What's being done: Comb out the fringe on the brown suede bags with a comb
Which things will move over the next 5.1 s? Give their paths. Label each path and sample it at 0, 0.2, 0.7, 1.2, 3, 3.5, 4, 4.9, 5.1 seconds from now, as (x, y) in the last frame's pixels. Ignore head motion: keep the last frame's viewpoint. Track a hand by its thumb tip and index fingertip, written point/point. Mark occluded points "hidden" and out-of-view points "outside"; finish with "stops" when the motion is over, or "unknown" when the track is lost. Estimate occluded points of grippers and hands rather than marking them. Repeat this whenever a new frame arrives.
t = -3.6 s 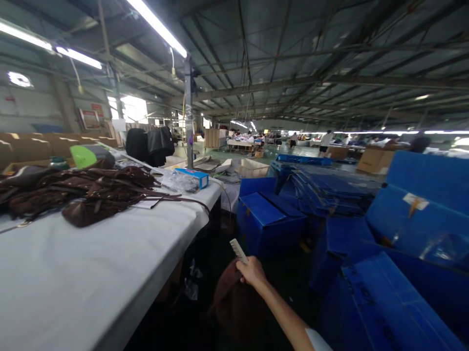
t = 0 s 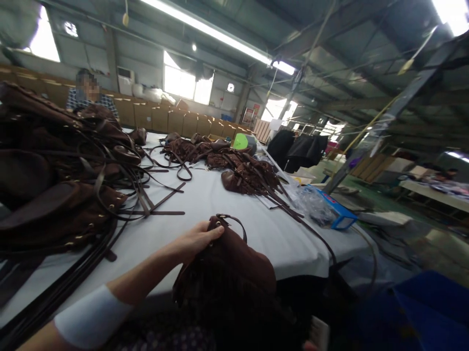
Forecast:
brown suede fringed bag: (227, 278) (222, 278) (215, 261) (222, 254) hidden hidden (224, 262) (224, 280) (227, 278)
pale plastic comb: hidden hidden (230, 287) (230, 272) (236, 268) (238, 265) (239, 262) (239, 271) (248, 274)
left hand: (226, 226)/(227, 233) (223, 223)/(222, 231) (228, 213)/(224, 220) (228, 209)/(225, 219) unknown

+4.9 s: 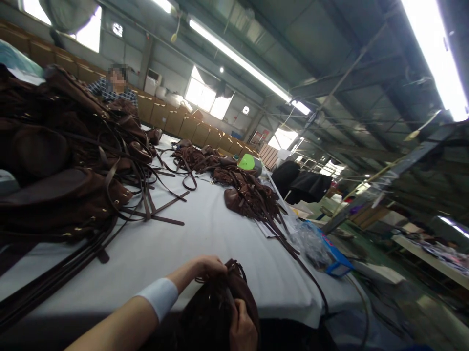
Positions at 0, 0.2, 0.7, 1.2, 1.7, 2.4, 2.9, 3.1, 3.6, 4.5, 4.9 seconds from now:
brown suede fringed bag: (214, 310) (224, 310) (230, 306) (233, 287) (237, 295) (230, 300) (232, 288) (237, 321) (223, 288) (218, 295) (218, 284)
pale plastic comb: (232, 302) (243, 309) (252, 269) (268, 280) (292, 297) (238, 296) (265, 319) (257, 278) (230, 298) (234, 266) (216, 279)
left hand: (230, 270)/(225, 275) (241, 267)/(239, 270) (241, 254)/(245, 254) (229, 226)/(228, 230) (240, 237)/(239, 241) (233, 239)/(233, 243) (230, 227)/(228, 231) (247, 247)/(241, 252) (217, 226)/(219, 231) (219, 266)/(227, 245) (212, 262)/(213, 261)
right hand: (236, 300)/(231, 302) (248, 309)/(243, 307) (262, 276)/(254, 261) unknown

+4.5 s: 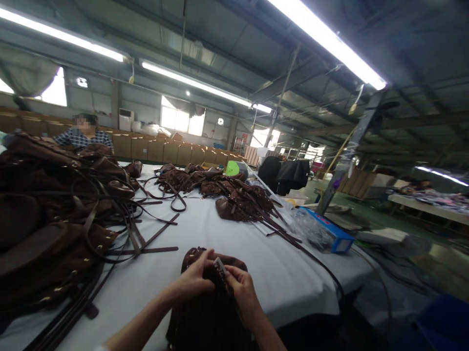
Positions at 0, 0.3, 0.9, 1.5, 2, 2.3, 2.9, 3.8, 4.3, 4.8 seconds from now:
brown suede fringed bag: (207, 310) (214, 301) (206, 305) (201, 304) (215, 317) (222, 318) (216, 296) (216, 318) (220, 321) (202, 317)
pale plastic comb: (223, 275) (208, 295) (207, 286) (205, 277) (230, 315) outside (240, 305) hidden hidden (232, 309)
left hand: (210, 280)/(214, 257) (208, 280)/(209, 278) (197, 269)/(196, 279) (179, 349)/outside (223, 290)/(225, 279) (223, 289)/(225, 275) (233, 317)/(242, 300) (239, 287)/(236, 294) (235, 279)/(232, 276) (225, 315)/(227, 317)
right hand: (222, 272)/(216, 269) (207, 290)/(202, 292) (286, 298)/(281, 306) (213, 284)/(205, 274) (230, 320)/(221, 319) (221, 344)/(210, 348) (239, 295)/(234, 290) unknown

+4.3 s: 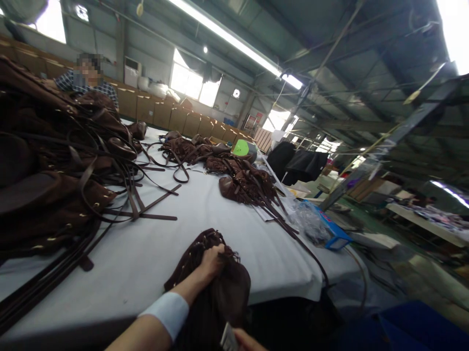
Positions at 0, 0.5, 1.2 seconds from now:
brown suede fringed bag: (213, 291) (199, 293) (201, 301)
pale plastic comb: hidden (228, 287) (233, 301)
left hand: (234, 258)/(230, 254) (225, 299)/(226, 300) (218, 257)/(213, 257)

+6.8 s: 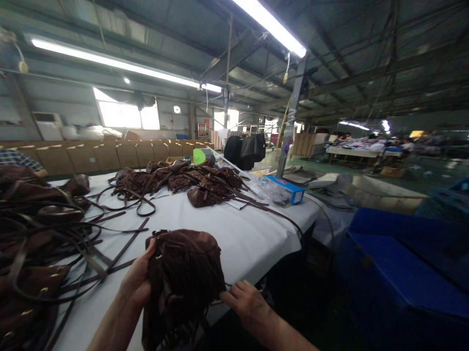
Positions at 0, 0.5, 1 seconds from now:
brown suede fringed bag: (185, 278) (168, 264) (192, 275)
pale plastic comb: (224, 299) (223, 272) (223, 246)
left hand: (159, 241)/(170, 235) (139, 238)/(147, 227) (169, 257)/(181, 248)

